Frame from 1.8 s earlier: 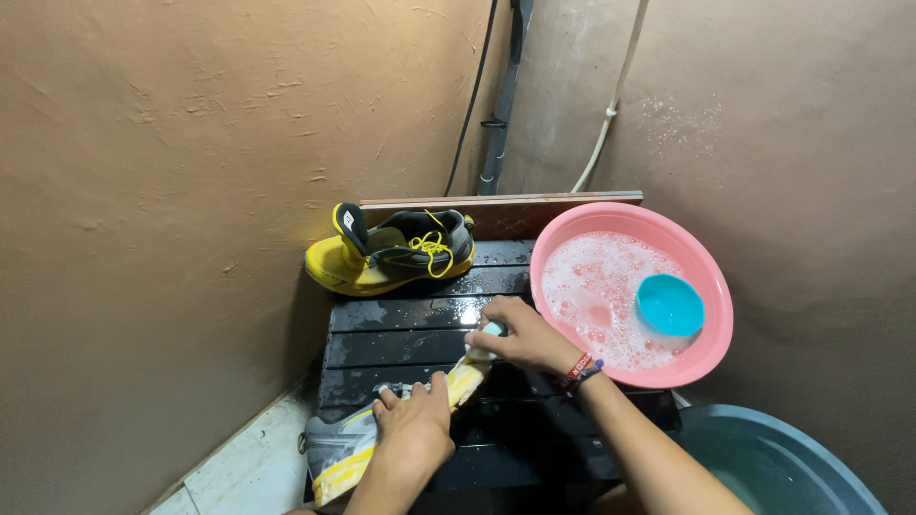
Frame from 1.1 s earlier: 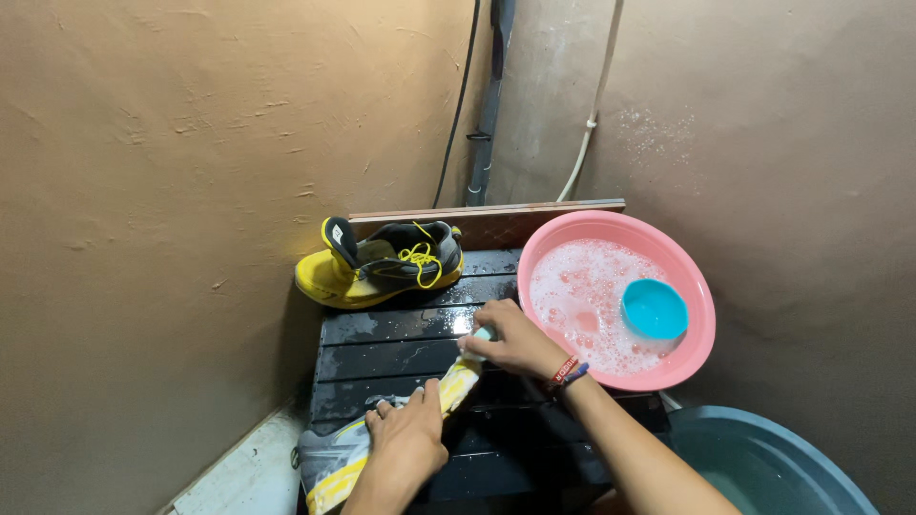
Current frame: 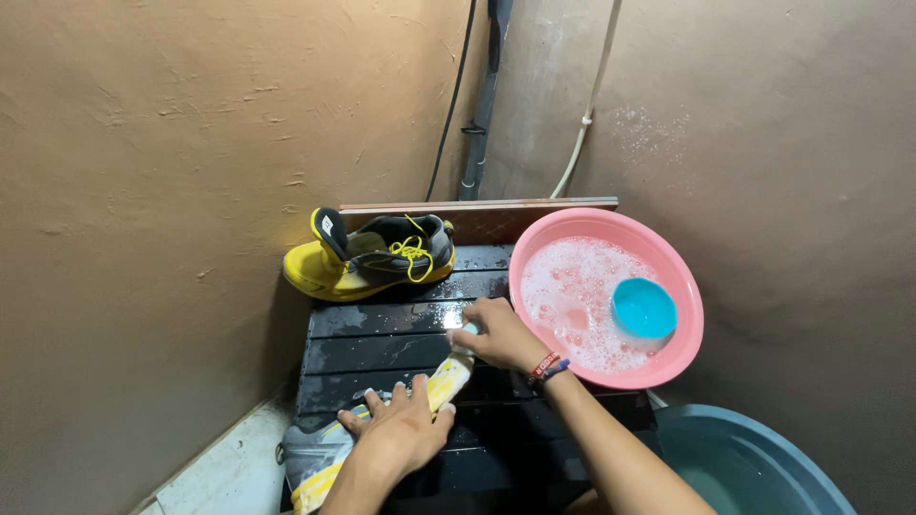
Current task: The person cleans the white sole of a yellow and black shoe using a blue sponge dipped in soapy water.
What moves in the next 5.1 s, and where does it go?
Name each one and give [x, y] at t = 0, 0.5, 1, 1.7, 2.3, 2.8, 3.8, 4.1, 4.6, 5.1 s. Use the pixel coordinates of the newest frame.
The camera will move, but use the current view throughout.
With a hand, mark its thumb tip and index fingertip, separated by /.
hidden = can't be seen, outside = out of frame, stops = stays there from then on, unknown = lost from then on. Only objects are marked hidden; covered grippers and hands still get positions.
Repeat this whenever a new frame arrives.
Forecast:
soapy yellow and grey shoe: [365, 429] [360, 436] [363, 430] [361, 430] [360, 432] [369, 430] [411, 358] [408, 349] [416, 360] [414, 376]
light blue scrub brush: [467, 339] [451, 389] [461, 338] [465, 349] [453, 374] [476, 335] [495, 304] [479, 321] [479, 319] [479, 310]
left hand: [450, 404]/[419, 382] [427, 426]/[418, 379] [448, 402]/[418, 383] [446, 401]/[415, 384] [439, 416]/[418, 383] [452, 408]/[424, 396] [455, 360]/[422, 322] [464, 345]/[396, 308] [457, 361]/[412, 287] [425, 316]/[421, 290]
right hand: [449, 334]/[471, 333] [433, 405]/[447, 392] [442, 334]/[470, 335] [447, 345]/[475, 343] [435, 386]/[454, 378] [457, 339]/[480, 341] [507, 260]/[500, 286] [489, 284]/[457, 291] [477, 280]/[467, 304] [477, 273]/[481, 309]

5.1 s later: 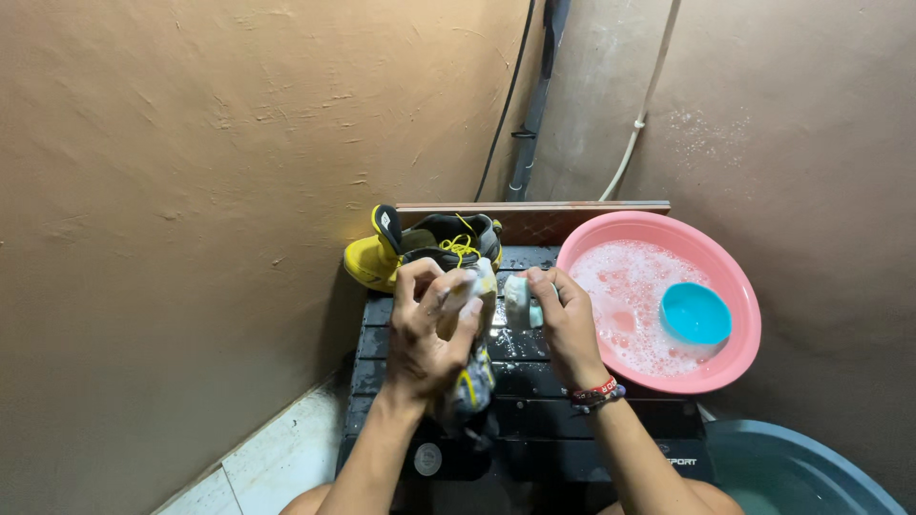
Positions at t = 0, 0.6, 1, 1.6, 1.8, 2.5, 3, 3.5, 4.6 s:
soapy yellow and grey shoe: [464, 355] [463, 356] [464, 359] [471, 359] [477, 360] [465, 358] [449, 340] [469, 345] [474, 350]
light blue scrub brush: [525, 299] [523, 297] [518, 302] [528, 302] [533, 292] [528, 289] [479, 339] [498, 352] [499, 359]
left hand: [475, 300]/[472, 275] [501, 328]/[476, 301] [475, 342]/[466, 299] [489, 341]/[475, 300] [499, 342]/[486, 301] [491, 325]/[454, 297] [437, 289]/[447, 255] [457, 295]/[472, 263] [463, 301]/[493, 277]
right hand: [525, 264]/[527, 298] [531, 280]/[544, 302] [511, 292]/[531, 312] [517, 288]/[532, 308] [517, 279]/[538, 297] [531, 260]/[517, 271] [456, 353]/[490, 308] [475, 355]/[486, 315] [485, 373]/[500, 337]

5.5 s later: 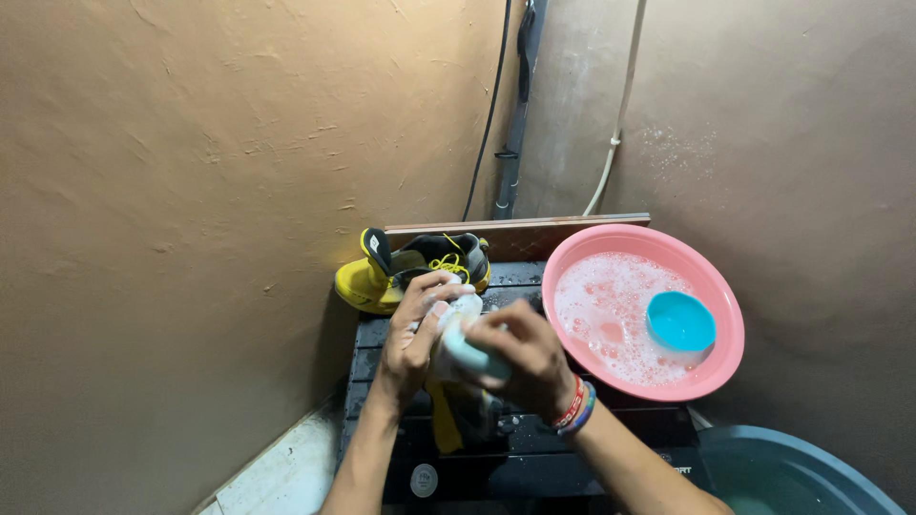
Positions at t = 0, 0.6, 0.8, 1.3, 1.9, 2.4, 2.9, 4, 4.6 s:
soapy yellow and grey shoe: [458, 369] [457, 358] [457, 370] [458, 358] [454, 366] [455, 366] [448, 352] [438, 351] [415, 359]
light blue scrub brush: [474, 352] [456, 391] [484, 338] [460, 395] [476, 353] [475, 354] [457, 382] [438, 376] [503, 336]
left hand: [440, 309]/[467, 292] [446, 303]/[471, 284] [457, 304]/[478, 286] [452, 303]/[472, 285] [446, 298]/[463, 281] [451, 301]/[467, 284] [442, 298]/[456, 278] [424, 294]/[436, 277] [370, 288]/[375, 277]
right hand: [456, 365]/[466, 330] [450, 396]/[440, 371] [464, 345]/[467, 318] [450, 393]/[438, 380] [454, 356]/[452, 336] [447, 358]/[455, 336] [439, 381]/[438, 370] [424, 383]/[418, 365] [493, 315]/[496, 306]

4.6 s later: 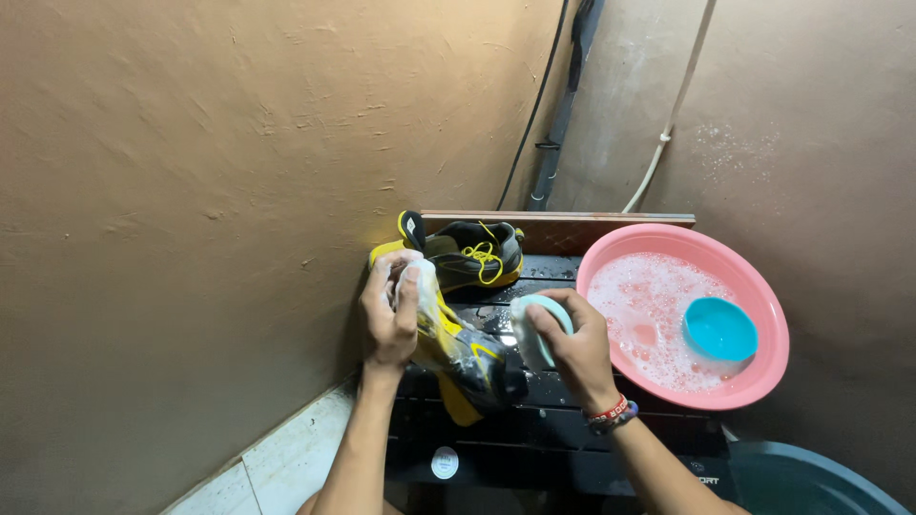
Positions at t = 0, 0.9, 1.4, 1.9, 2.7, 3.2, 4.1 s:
soapy yellow and grey shoe: [451, 343] [500, 333] [511, 333] [515, 336] [473, 320] [472, 308] [487, 313]
light blue scrub brush: [540, 328] [518, 317] [537, 313] [544, 311] [516, 320] [509, 306] [516, 318]
left hand: [411, 269]/[416, 258] [487, 312]/[492, 284] [493, 322]/[485, 294] [484, 325]/[487, 303] [443, 285]/[424, 269] [470, 300]/[424, 276] [483, 311]/[441, 280]
right hand: [531, 306]/[534, 297] [502, 318]/[519, 293] [524, 313]/[539, 286] [534, 317]/[545, 287] [493, 327]/[517, 297] [502, 317]/[513, 306] [509, 314]/[525, 337]

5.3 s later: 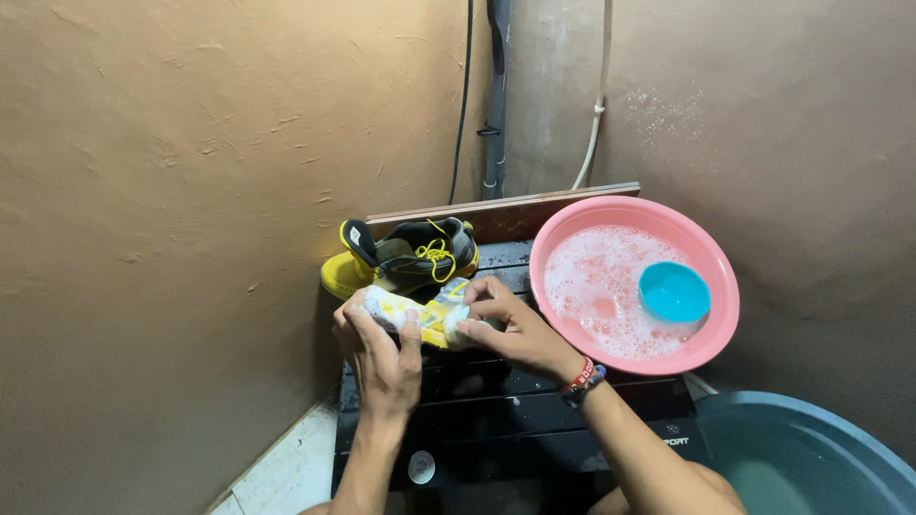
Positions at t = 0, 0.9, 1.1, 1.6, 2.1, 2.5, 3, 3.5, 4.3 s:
left hand: [413, 315]/[372, 294] [392, 312]/[353, 304] [399, 316]/[361, 302] [405, 320]/[384, 297] [399, 325]/[386, 297] [406, 329]/[397, 295] [400, 324]/[405, 300] stops
right hand: [462, 326]/[483, 338] [461, 334]/[485, 341] [441, 339]/[461, 347] [457, 314]/[469, 328] [448, 307]/[459, 302] [434, 315]/[443, 308] [435, 315]/[445, 304] [438, 307]/[449, 300] [438, 307]/[445, 304]

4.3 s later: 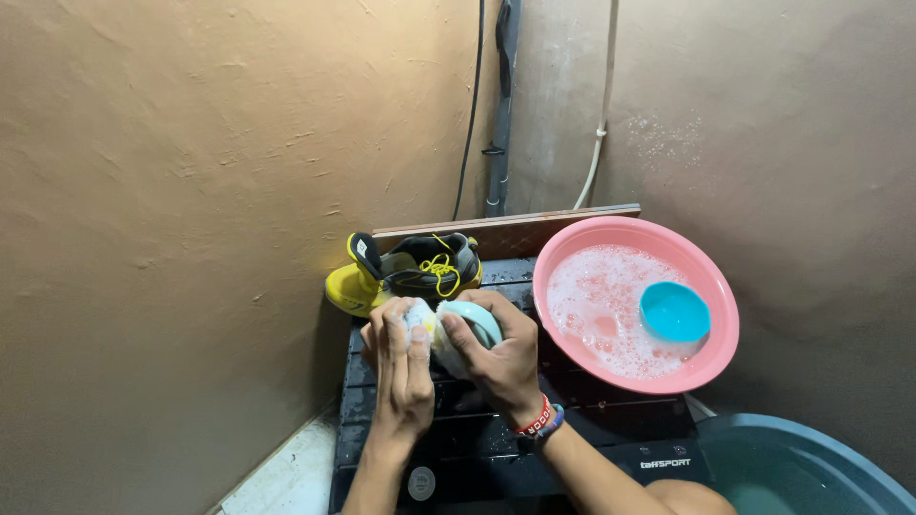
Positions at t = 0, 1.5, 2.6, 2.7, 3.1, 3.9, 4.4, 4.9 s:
soapy yellow and grey shoe: [437, 338] [414, 331] [474, 366] [470, 367] stops
light blue scrub brush: [468, 329] [473, 325] [506, 327] [489, 352] [492, 338] [482, 346] [488, 345] [488, 353]
left hand: [415, 334]/[419, 305] [378, 324]/[358, 320] [475, 440]/[450, 408] [470, 440]/[448, 410] [451, 450]/[434, 409] [458, 425]/[443, 374] [474, 410]/[462, 350] [476, 421]/[438, 366]
right hand: [449, 316]/[455, 314] [457, 319]/[471, 318] [488, 335]/[507, 336] [476, 363]/[496, 361] [481, 350]/[494, 341] [464, 358]/[480, 352] [475, 358]/[487, 348] [477, 366]/[487, 360]

